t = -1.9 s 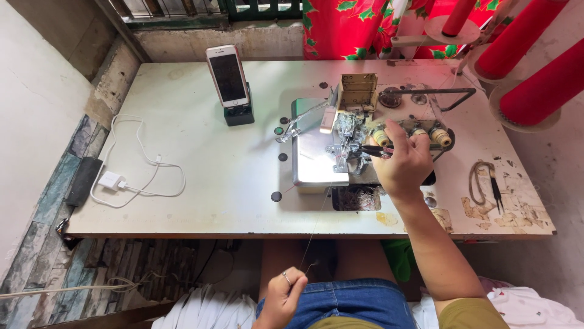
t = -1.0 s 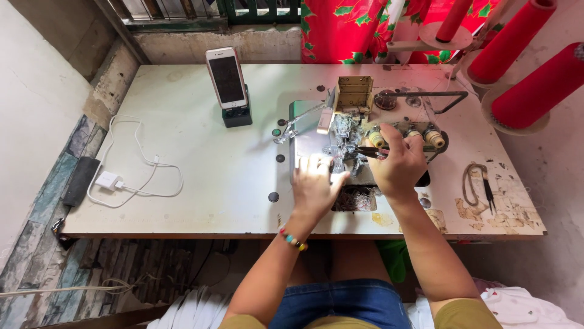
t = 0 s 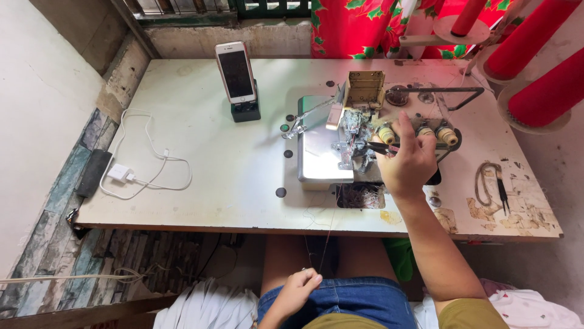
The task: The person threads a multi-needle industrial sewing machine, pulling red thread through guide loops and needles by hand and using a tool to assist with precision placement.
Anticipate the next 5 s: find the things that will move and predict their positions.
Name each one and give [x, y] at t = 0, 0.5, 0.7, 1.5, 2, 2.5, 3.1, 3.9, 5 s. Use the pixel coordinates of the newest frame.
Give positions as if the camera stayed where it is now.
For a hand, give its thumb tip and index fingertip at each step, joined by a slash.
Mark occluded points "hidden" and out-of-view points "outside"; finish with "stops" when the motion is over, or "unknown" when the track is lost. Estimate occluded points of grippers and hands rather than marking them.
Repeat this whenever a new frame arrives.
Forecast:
pink thread snips with black blades: [381, 148] [373, 209] [366, 197] [355, 215] [390, 180] [413, 185] [473, 202] stops
strand of red thread: [327, 239] [334, 239] [339, 232] [344, 208] hidden hidden hidden hidden hidden
left hand: [320, 277]/[313, 290] [332, 271]/[328, 281] [336, 279]/[331, 288] [341, 221]/[343, 224] [339, 220]/[339, 240] [392, 220]/[393, 195] [340, 230]/[336, 234] [337, 238]/[335, 226] [339, 169]/[332, 170]
right hand: [394, 141]/[402, 118] [362, 201]/[361, 208] [347, 198]/[346, 196] [350, 217]/[357, 211] [383, 184]/[383, 195] [435, 154]/[429, 180] [410, 222]/[415, 206] [346, 211]/[359, 215] [374, 180]/[376, 172]

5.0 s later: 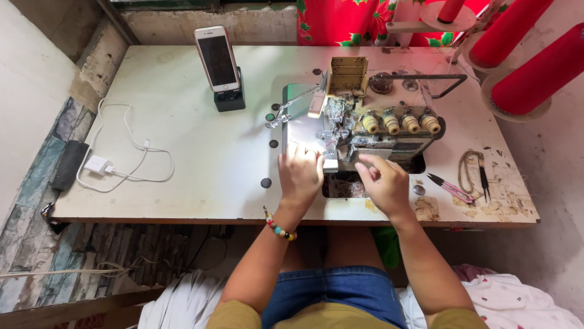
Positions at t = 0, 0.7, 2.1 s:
left hand: [323, 158]/[316, 159] [327, 153]/[321, 154] [332, 142]/[322, 139]
right hand: [357, 168]/[359, 161] [338, 139]/[340, 141] [342, 170]/[343, 172]

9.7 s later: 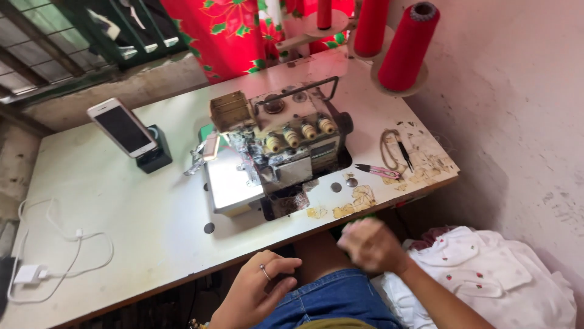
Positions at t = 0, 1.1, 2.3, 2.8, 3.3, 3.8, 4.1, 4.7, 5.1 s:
pink thread snips with black blades: [379, 171] [371, 165] [365, 173] stops
black tweezers with cord loop: [404, 154] [404, 154] [410, 147] [397, 154] [274, 209] [255, 202] [253, 189] [244, 181] [242, 180]
strand of red thread: hidden hidden [238, 176] [246, 182] [244, 181] [235, 185] [229, 172] [231, 163] [231, 163]
right hand: [353, 249]/[344, 244] [375, 171]/[377, 159] [417, 152]/[420, 150] [395, 157]/[404, 149] [274, 209]/[281, 202] [257, 200]/[267, 203] [256, 181]/[264, 187] [249, 174]/[253, 181] [249, 175]/[251, 181]

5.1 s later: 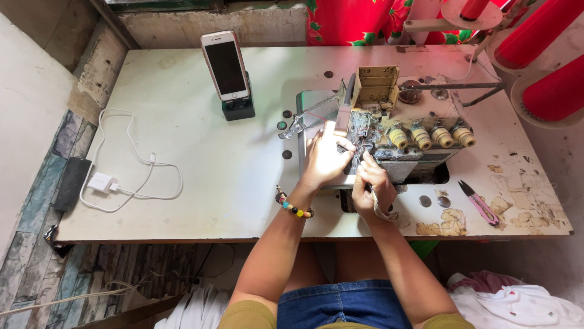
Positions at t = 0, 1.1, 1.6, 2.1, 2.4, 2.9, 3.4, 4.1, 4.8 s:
black tweezers with cord loop: [368, 174] [373, 174] [385, 160] [442, 172] [494, 176] hidden hidden [508, 194] [508, 194]
strand of red thread: [357, 149] [358, 147] [348, 143] [345, 140] [319, 118] stops
metal presser foot arm: [293, 129] [293, 129] [293, 129] [293, 129] [301, 115] [348, 152] [354, 158] hidden hidden
left hand: [351, 152]/[342, 134] [351, 149]/[352, 152] [339, 140]/[331, 125] [331, 124]/[332, 111] [302, 109]/[299, 99] [346, 145]/[337, 136] [348, 146]/[348, 140] [341, 169]/[347, 170] [464, 316]/[467, 311]
right hand: [360, 166]/[359, 173] [371, 171]/[376, 177] [383, 158]/[385, 157] [431, 169]/[439, 159] [479, 178]/[492, 166] [435, 73]/[421, 74] [330, 65]/[332, 89] outside outside

